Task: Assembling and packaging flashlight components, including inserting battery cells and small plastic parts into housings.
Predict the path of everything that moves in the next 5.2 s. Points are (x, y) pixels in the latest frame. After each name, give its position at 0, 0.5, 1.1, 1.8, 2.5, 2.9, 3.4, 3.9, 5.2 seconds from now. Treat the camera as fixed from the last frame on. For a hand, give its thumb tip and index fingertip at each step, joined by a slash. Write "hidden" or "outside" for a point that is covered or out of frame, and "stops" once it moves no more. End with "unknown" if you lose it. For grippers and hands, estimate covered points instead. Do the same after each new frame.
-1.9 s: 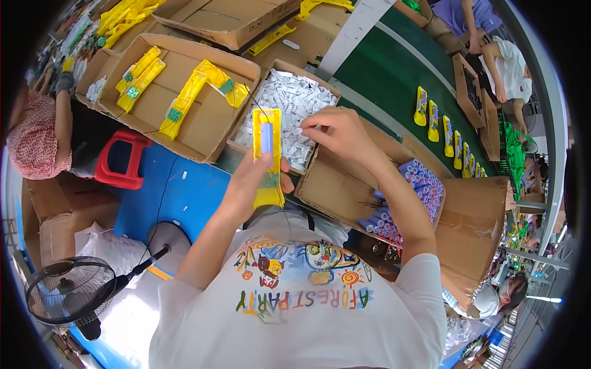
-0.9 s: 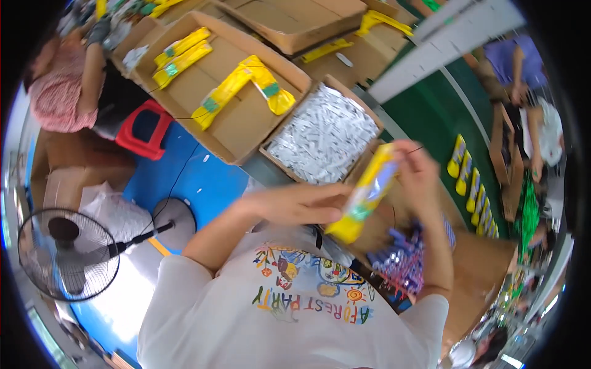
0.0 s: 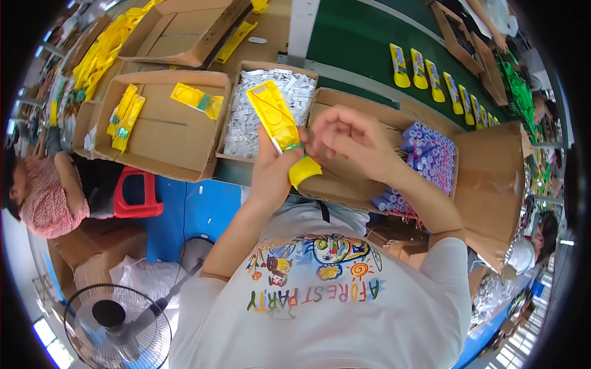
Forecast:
yellow flashlight housing: (283, 132) (312, 137) (326, 158) (249, 155) (277, 162) (279, 156) (397, 46) (403, 65) (403, 65)
yellow flashlight housing: (198, 100) (198, 100) (198, 100) (198, 100) (198, 100) (198, 100) (198, 100) (209, 114) (303, 153)
purple battery cell: hidden hidden (376, 138) (239, 139) (273, 148) (279, 143) (401, 38) (402, 58) (402, 58)
left hand: (302, 152)/(290, 119) (311, 151)/(309, 124) (333, 171)/(333, 149) (264, 160)/(260, 140) (283, 159)/(286, 148) (291, 157)/(291, 147) (187, 99)/(176, 103) (220, 128)/(200, 108) (313, 166)/(309, 145)
right hand: (323, 138)/(317, 137) (324, 146)/(333, 141) (381, 147)/(379, 132) (278, 130)/(264, 114) (283, 117)/(281, 108) (287, 121)/(299, 116) (405, 27)/(403, 24) (320, 113)/(308, 105) (413, 145)/(416, 143)

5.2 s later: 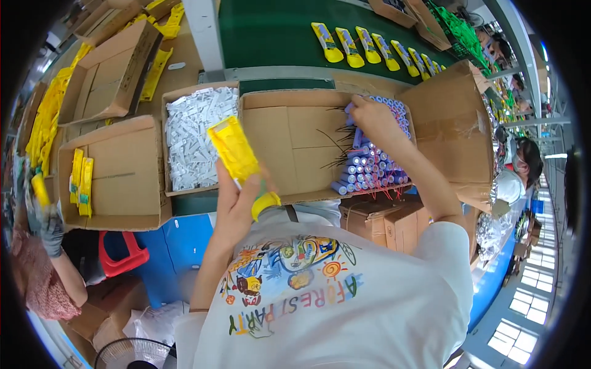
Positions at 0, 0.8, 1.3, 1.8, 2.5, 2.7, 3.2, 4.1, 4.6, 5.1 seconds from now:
yellow flashlight housing: (243, 166) (187, 183) (209, 188) (211, 185) (230, 188) (237, 180) (318, 29) (331, 41) stops
yellow flashlight housing: (76, 175) (76, 175) (76, 175) (76, 175) (76, 175) (76, 175) (76, 175) (102, 171) (220, 158) (249, 148)
purple battery cell: (351, 109) (165, 177) (192, 181) (202, 175) (221, 174) (229, 166) (317, 18) (329, 34) stops
small white plastic piece: hidden hidden (204, 139) (202, 150) (217, 144) (227, 138) hidden hidden hidden hidden
left hand: (257, 176)/(247, 156) (201, 180)/(184, 167) (218, 189)/(212, 166) (223, 178)/(221, 168) (242, 184)/(240, 161) (247, 180)/(248, 159) (64, 194)/(55, 198) (130, 171)/(117, 170) (245, 170)/(228, 137) (255, 177)/(240, 136)
right hand: (359, 117)/(362, 115) (206, 149)/(215, 141) (209, 141)/(209, 132) (212, 150)/(208, 139) (225, 141)/(225, 134) (231, 137)/(233, 137) (311, 5)/(312, 7) (320, 170)/(315, 164) (263, 166)/(253, 156) (255, 170)/(256, 160)

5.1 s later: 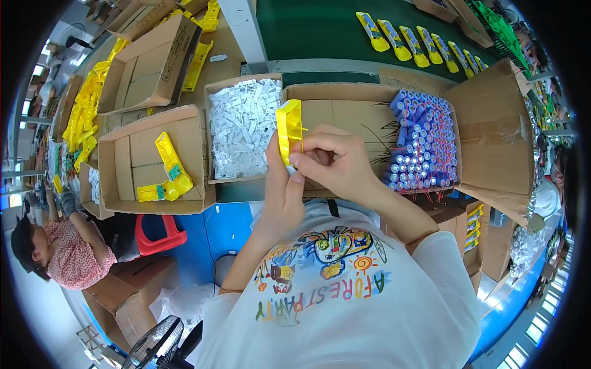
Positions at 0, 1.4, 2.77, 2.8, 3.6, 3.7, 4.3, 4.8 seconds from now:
yellow flashlight housing: (290, 140) (313, 152) (320, 152) (320, 153) (253, 175) (261, 172) (274, 170) (288, 163)
purple battery cell: hidden hidden (334, 144) (329, 142) (252, 160) (261, 157) (273, 155) (290, 153)
small white plastic piece: hidden hidden hidden hidden (265, 110) (256, 130) (249, 140) (260, 128)
left hand: (296, 170)/(283, 128) (312, 170)/(311, 149) (325, 169)/(320, 144) (325, 170)/(320, 144) (251, 178)/(251, 165) (258, 173)/(258, 163) (271, 171)/(268, 160) (285, 177)/(285, 158)
right hand: (297, 162)/(299, 152) (324, 156)/(325, 156) (329, 168)/(341, 167) (325, 173)/(340, 171) (261, 125)/(257, 119) (264, 130)/(260, 124) (251, 133)/(247, 123) (268, 119)/(267, 114)

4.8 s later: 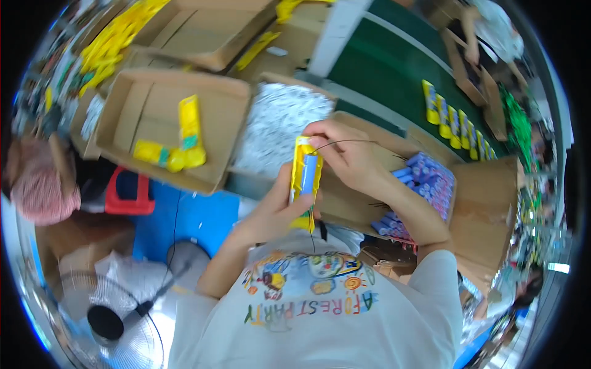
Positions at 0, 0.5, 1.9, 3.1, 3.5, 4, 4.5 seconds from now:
yellow flashlight housing: (305, 182) (435, 110) stops
yellow flashlight housing: (191, 131) (155, 133) (338, 188) (251, 169) (270, 179) (286, 179) (416, 82)
purple battery cell: (308, 173) (429, 97) stops
purple battery cell: hidden hidden (388, 168) (243, 154) (264, 162) (287, 166) (421, 75)
left hand: (308, 196)/(312, 178) (172, 128)/(152, 122) (344, 204)/(346, 182) (260, 176)/(250, 148) (269, 169)/(272, 161) (292, 177)/(292, 165) (140, 158)/(122, 155)
right hand: (316, 138)/(315, 131) (422, 75)/(421, 73) (389, 171)/(385, 165) (282, 135)/(279, 128) (287, 134)/(282, 126) (290, 145)/(306, 146) (427, 65)/(427, 62)

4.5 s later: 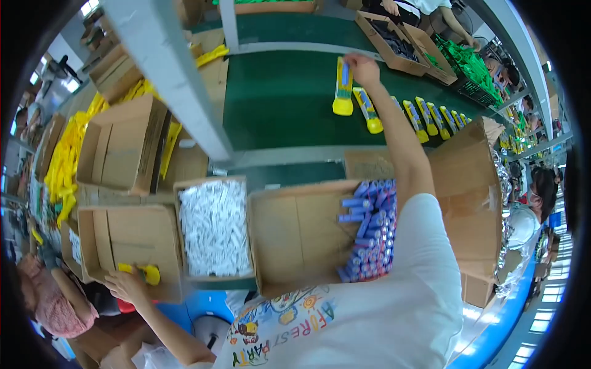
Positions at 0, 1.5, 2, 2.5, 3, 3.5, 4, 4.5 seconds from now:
yellow flashlight housing: (344, 86) (359, 119) stops
yellow flashlight housing: (139, 272) (257, 254) (280, 265) (246, 270) (216, 278) (229, 276) (232, 276) (342, 88)
purple battery cell: (345, 75) (355, 100) stops
purple battery cell: hidden hidden (320, 223) (231, 255) (203, 273) (217, 269) (226, 271) (343, 77)
small white plastic piece: hidden hidden hidden hidden (219, 233) (212, 243) (214, 242) hidden
left hand: (126, 270)/(111, 272) (259, 267)/(247, 238) (285, 276)/(281, 252) (248, 280)/(245, 252) (218, 287)/(208, 256) (227, 269)/(229, 252) (237, 276)/(236, 256) (101, 258)/(89, 249)
right hand: (346, 62)/(344, 59) (271, 273)/(272, 273) (329, 222)/(320, 210) (256, 282)/(224, 272) (226, 233)/(222, 230) (218, 242)/(225, 233) (223, 241)/(240, 235) (343, 62)/(342, 60)

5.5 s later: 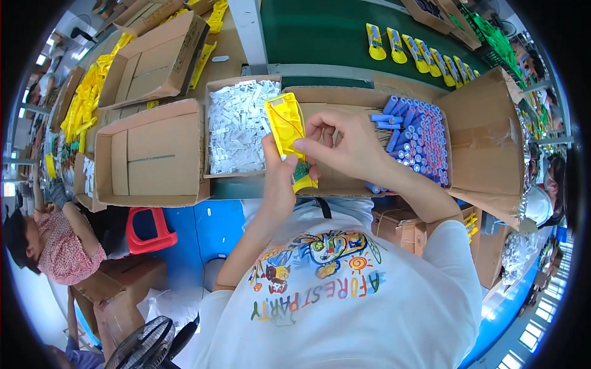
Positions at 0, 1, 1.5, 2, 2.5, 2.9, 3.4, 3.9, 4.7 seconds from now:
yellow flashlight housing: (290, 140) (306, 148) (315, 155) (308, 153) (294, 160) (254, 167) (280, 161) (294, 165) (367, 44)
purple battery cell: hidden hidden (362, 84) (320, 153) (306, 158) (250, 157) (277, 149) (295, 155) (366, 35)
left hand: (296, 158)/(290, 130) (309, 152)/(308, 139) (321, 170)/(320, 144) (299, 167)/(289, 135) (283, 174)/(263, 138) (244, 166)/(235, 147) (256, 171)/(254, 147) (275, 164)/(275, 149) (246, 160)/(247, 155)
right hand: (304, 143)/(310, 138) (321, 173)/(326, 169) (365, 106)/(365, 93) (307, 167)/(314, 155) (276, 165)/(287, 153) (265, 112)/(266, 103) (269, 117)/(260, 115) (265, 121)/(256, 100) (367, 13)/(363, 12)

